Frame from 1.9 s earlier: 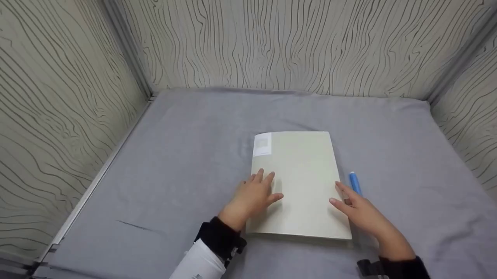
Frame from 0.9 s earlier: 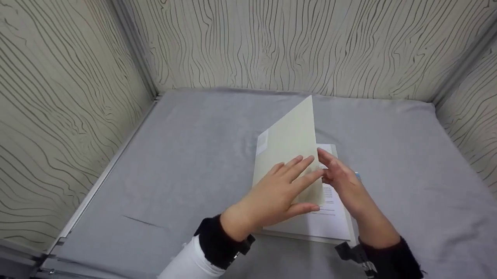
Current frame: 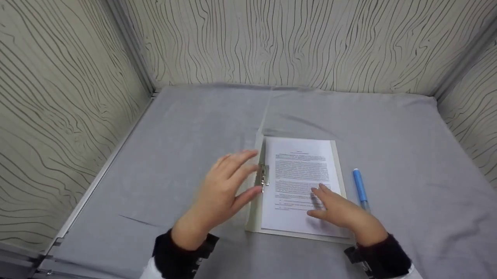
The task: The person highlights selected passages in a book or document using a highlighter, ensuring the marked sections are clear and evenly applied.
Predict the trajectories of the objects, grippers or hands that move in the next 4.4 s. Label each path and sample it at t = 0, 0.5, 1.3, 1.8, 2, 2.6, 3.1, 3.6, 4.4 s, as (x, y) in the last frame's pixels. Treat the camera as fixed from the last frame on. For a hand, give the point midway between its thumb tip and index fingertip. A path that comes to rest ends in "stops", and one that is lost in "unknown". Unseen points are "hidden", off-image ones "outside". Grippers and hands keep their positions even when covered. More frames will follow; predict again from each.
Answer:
cream folder with clipped pages: (276, 180) (256, 180) (254, 182) (254, 182) (254, 181) (253, 181) (252, 178) stops
blue highlighter: (361, 189) (361, 189) (361, 189) (361, 189) (361, 189) (360, 188) (359, 184) (333, 167) (326, 173)
clear highlighter cap: (366, 208) (366, 208) (366, 208) (366, 208) (366, 208) (366, 208) (366, 208) (320, 186) (305, 185)
left hand: (266, 185) (189, 197) (203, 214) (206, 210) (213, 208) (223, 197) (254, 194) (292, 195) (315, 198)
right hand: (314, 209) (318, 221) (317, 222) (317, 222) (317, 219) (368, 191) (366, 192) (333, 174) (319, 182)

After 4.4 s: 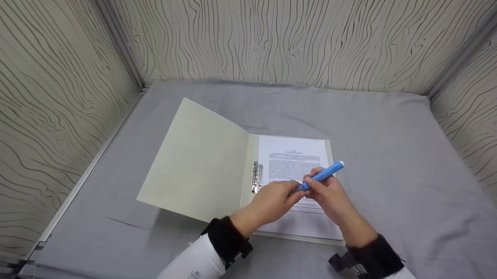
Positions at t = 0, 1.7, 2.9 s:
blue highlighter: (321, 176) (399, 177) hidden
clear highlighter cap: (299, 188) (283, 197) hidden
left hand: (309, 200) (296, 217) unknown
right hand: (313, 185) (387, 173) unknown

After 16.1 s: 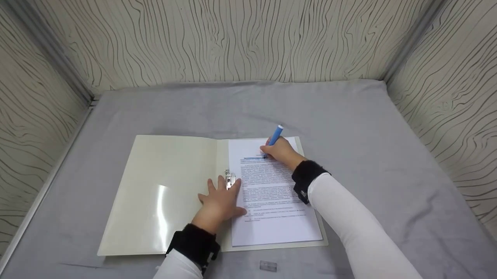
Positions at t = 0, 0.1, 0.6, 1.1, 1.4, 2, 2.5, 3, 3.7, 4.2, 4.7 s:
blue highlighter: (273, 140) (274, 141) (276, 140) (278, 140) (280, 140) (282, 140) (284, 139) (286, 140) (287, 140) (289, 140) (291, 140)
right hand: (270, 155) (270, 155) (273, 155) (275, 155) (276, 155) (278, 155) (280, 155) (281, 155) (283, 155) (285, 154) (287, 154)

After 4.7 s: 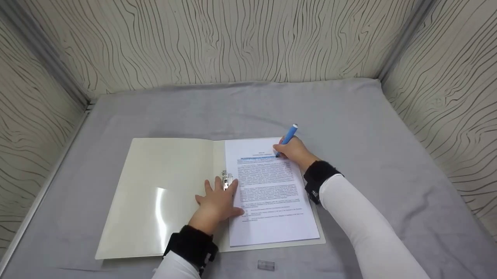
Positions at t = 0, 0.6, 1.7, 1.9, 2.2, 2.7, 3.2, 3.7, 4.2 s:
blue highlighter: (287, 139) (288, 140) (292, 139) (292, 139) (295, 138) (297, 139) (298, 138) (290, 138) (250, 143)
right hand: (283, 154) (284, 154) (288, 153) (289, 153) (291, 153) (293, 153) (294, 153) (284, 151) (247, 156)

